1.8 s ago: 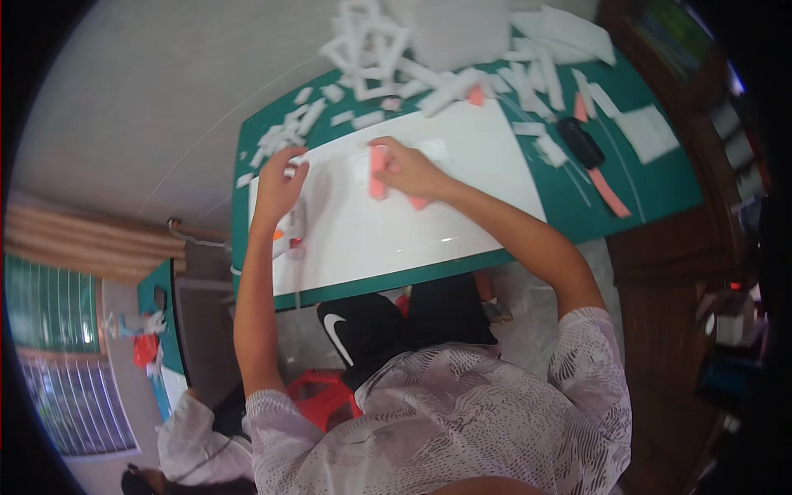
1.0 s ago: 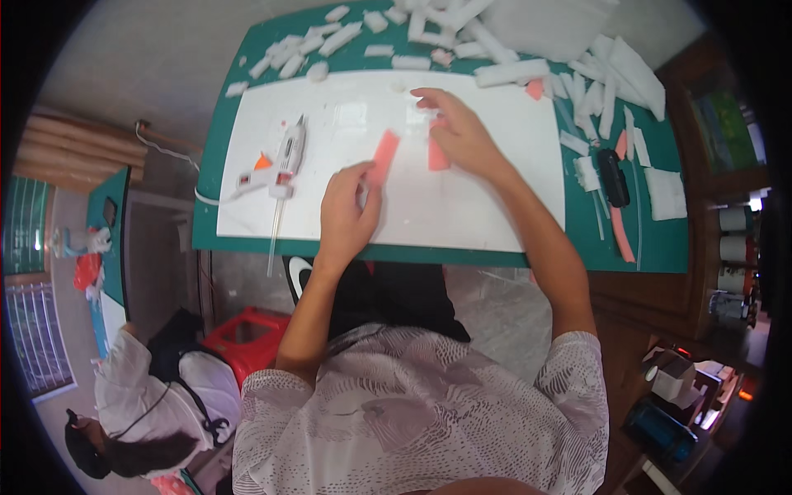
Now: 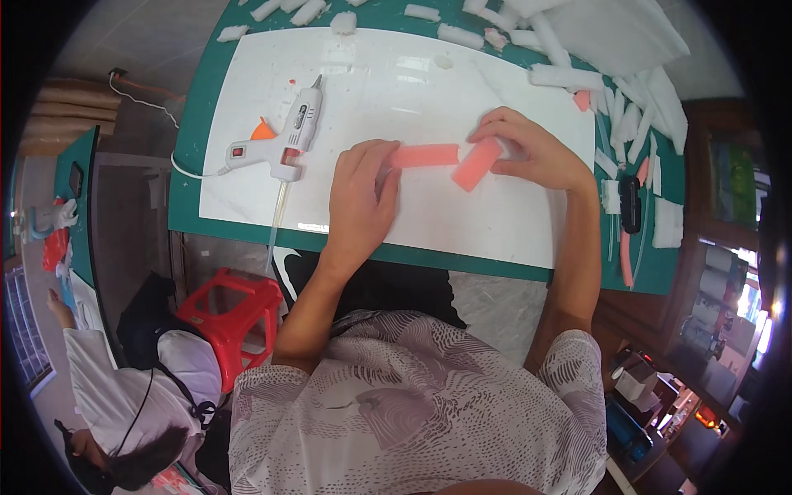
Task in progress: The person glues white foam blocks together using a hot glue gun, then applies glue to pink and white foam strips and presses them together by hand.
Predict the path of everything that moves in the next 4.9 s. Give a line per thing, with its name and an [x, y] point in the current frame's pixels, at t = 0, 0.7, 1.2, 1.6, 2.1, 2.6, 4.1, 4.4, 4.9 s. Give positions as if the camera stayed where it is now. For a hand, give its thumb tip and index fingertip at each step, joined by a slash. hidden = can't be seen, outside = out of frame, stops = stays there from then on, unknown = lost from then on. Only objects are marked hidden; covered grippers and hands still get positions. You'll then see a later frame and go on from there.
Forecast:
pink foam strip: [423, 155] hidden hidden hidden hidden hidden [430, 166] [428, 171] [426, 161]
wide pink foam strip: [476, 163] [426, 158] [430, 150] [426, 156] [427, 154] [438, 156] [425, 155] [424, 156] [374, 125]
pink foam strip: [582, 100] [582, 100] [582, 100] [582, 100] [600, 106] [617, 112] [441, 155] [438, 159] [465, 133]
long white foam strip: [566, 78] [566, 78] [566, 78] [566, 78] [568, 75] [571, 72] [542, 119] stops
left hand: [394, 175]/[395, 146] [400, 176]/[393, 141] [402, 175]/[401, 140] [394, 178]/[393, 149] [392, 175]/[393, 147] [410, 176]/[409, 147] [403, 174]/[398, 144] [413, 184]/[404, 150] [376, 160]/[357, 130]
right hand: [495, 166]/[477, 141] [450, 171]/[439, 142] [454, 166]/[442, 134] [446, 170]/[435, 136] [562, 94]/[568, 90] [633, 126]/[629, 121] [463, 174]/[457, 137] [462, 174]/[455, 147] [501, 134]/[492, 120]

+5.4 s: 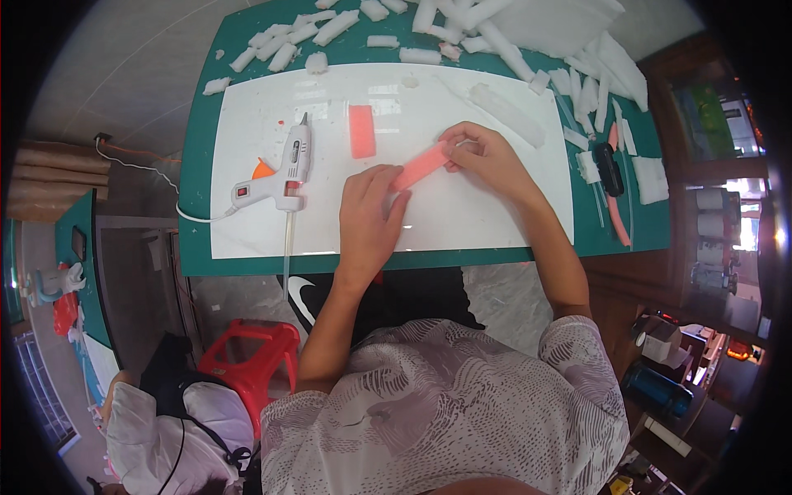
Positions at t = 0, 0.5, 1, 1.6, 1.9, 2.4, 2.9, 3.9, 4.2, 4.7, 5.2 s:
pink foam strip: [420, 166] [422, 163] [421, 172] [415, 175] [412, 173] [419, 183] [427, 193] [428, 215] [437, 217] [442, 222] [457, 213]
narrow pink foam strip: [613, 136] [613, 136] [613, 136] [613, 136] [613, 136] [613, 136] [564, 126] [371, 123] stops
left hand: [404, 192]/[397, 168] [398, 188]/[390, 171] [397, 198]/[390, 175] [397, 198]/[388, 174] [396, 196]/[387, 174] [393, 202]/[386, 178] [406, 206]/[407, 183] [430, 225]/[436, 209] [435, 231]/[443, 216] [444, 238]/[444, 222] [446, 248]/[444, 228]
right hand: [447, 149]/[441, 144] [464, 141]/[455, 128] [442, 178]/[427, 154] [446, 179]/[430, 157] [446, 177]/[426, 155] [481, 162]/[472, 137] [604, 128]/[613, 132] [380, 134]/[376, 98] [381, 126]/[385, 95] [373, 128]/[381, 97] [376, 136]/[392, 101]

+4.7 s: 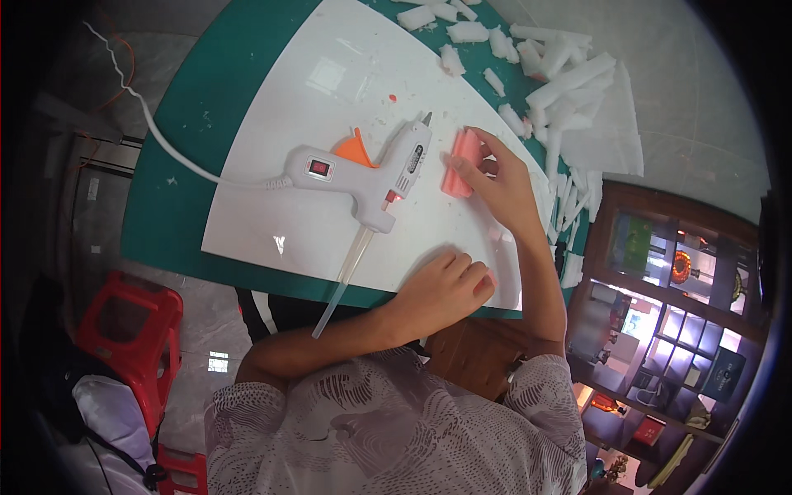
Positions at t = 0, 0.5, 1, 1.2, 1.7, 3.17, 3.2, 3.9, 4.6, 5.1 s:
wide pink foam strip: [457, 166] [459, 169] [460, 173] [463, 167] [513, 195] [534, 176] stops
pink foam strip: [483, 283] [487, 275] [487, 279] [482, 279] [471, 259] [479, 240] [478, 241] [468, 234] [473, 201] [473, 191]
narrow pink foam strip: [469, 160] [468, 160] [475, 165] [479, 165] [524, 195] [541, 175] stops
left hand: [467, 292]/[476, 280] [471, 303]/[477, 286] [461, 300]/[476, 284] [457, 295]/[475, 279] [441, 274]/[467, 259] [459, 257]/[478, 236] [460, 258]/[478, 237] [458, 253]/[471, 234] [446, 8]/outside [403, 2]/outside
right hand: [455, 163]/[466, 132] [457, 174]/[473, 142] [453, 175]/[478, 146] [456, 175]/[474, 139] [509, 192]/[524, 165] [521, 208]/[536, 181] [516, 215]/[528, 186] [468, 246]/[465, 217] [479, 218]/[486, 196] [474, 208]/[480, 189]

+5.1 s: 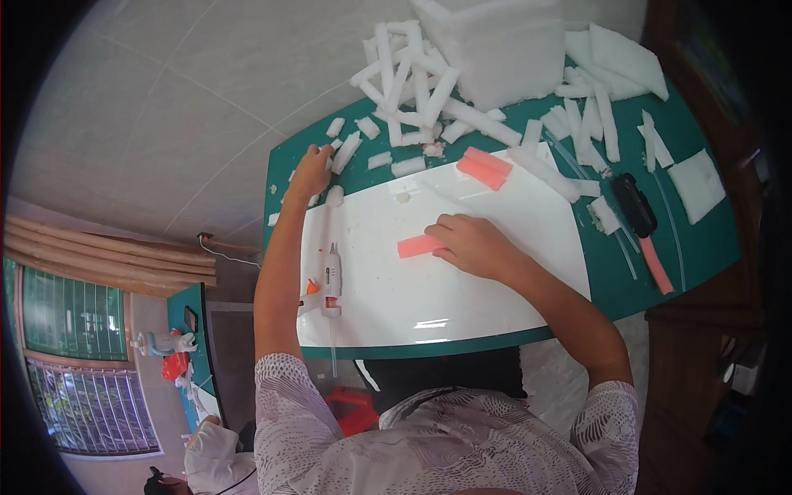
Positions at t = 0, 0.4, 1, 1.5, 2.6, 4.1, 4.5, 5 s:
pink foam strip: hidden hidden hidden hidden [437, 248] [411, 244] [412, 249] [403, 254]
pink foam strip: [421, 245] [418, 244] [420, 243] [417, 241] [437, 210] [426, 213] stops
bunch of small white foam blocks: [324, 161] [324, 161] [328, 150] [312, 154] hidden [381, 284] stops
left hand: [322, 172]/[330, 152] [319, 171]/[324, 151] [319, 154]/[332, 144] [316, 162]/[315, 147] [392, 298]/[384, 276] [312, 317]/[311, 291] [332, 295]/[327, 277] [373, 256]/[369, 248]
right hand: [438, 254]/[433, 236] [437, 252]/[431, 236] [436, 252]/[430, 235] [435, 250]/[430, 234] [454, 221]/[447, 196] [416, 254]/[407, 238] [412, 248]/[404, 246] [404, 254]/[396, 249]

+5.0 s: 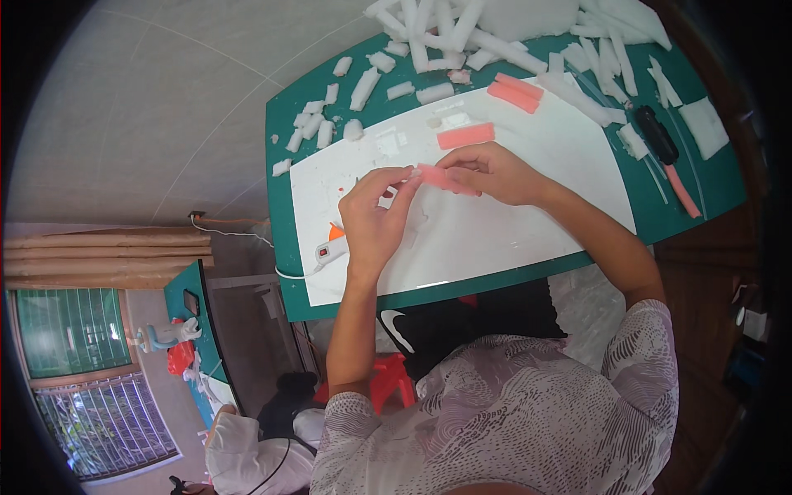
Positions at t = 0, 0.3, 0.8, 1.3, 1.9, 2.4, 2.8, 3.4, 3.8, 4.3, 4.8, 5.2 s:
white hot glue gun: [334, 245] [334, 245] [334, 245] [334, 245] [334, 245] [334, 245] [334, 245] [334, 245] [334, 245] [334, 245] [334, 245] [353, 232]
left hand: [417, 179]/[411, 171] [418, 180]/[413, 174] [419, 192]/[417, 189] [415, 195]/[409, 179] [428, 199]/[427, 175] [427, 201]/[426, 178] [426, 205]/[429, 181] [425, 199]/[426, 180] [421, 199]/[421, 185] [423, 197]/[421, 195] [336, 253]/[339, 231] [341, 258]/[341, 228]
right hand: [448, 177]/[436, 176] [446, 184]/[432, 175] [443, 194]/[435, 198] [443, 190]/[435, 196] [445, 188]/[439, 195] [445, 191]/[440, 199] [445, 191]/[443, 201] [444, 192]/[437, 199] [448, 191]/[439, 194] [449, 194]/[437, 192] [458, 183]/[447, 172] [458, 181]/[446, 165]

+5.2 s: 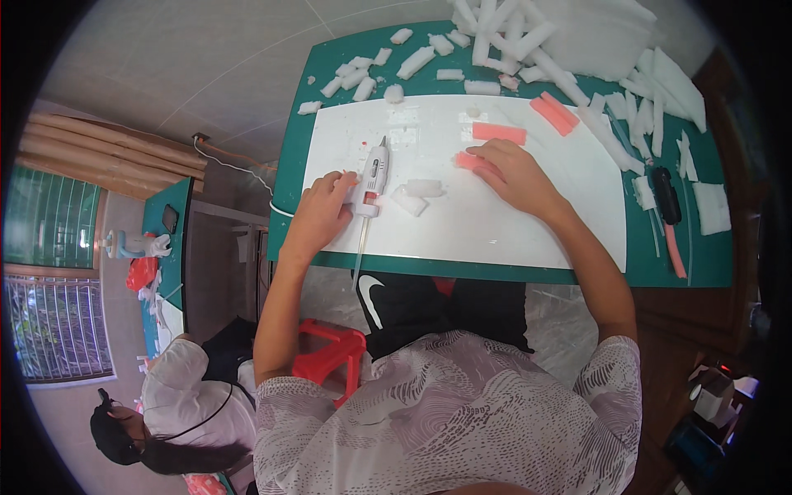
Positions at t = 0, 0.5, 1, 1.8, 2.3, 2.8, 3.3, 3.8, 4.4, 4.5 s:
white hot glue gun: [370, 181] [364, 163] [417, 142] [418, 151] stops
pink foam strip: [474, 163] [477, 147] [495, 141] [493, 148] [493, 151] [491, 151] [492, 149] [493, 150] [493, 150] hidden
left hand: [341, 209]/[351, 179] [352, 181]/[349, 157] [405, 150]/[409, 124] [402, 163]/[413, 137] [404, 165]/[416, 140] stops
right hand: [479, 170]/[473, 153] [483, 157]/[476, 137] [496, 141]/[491, 121] [499, 142]/[484, 133] stops

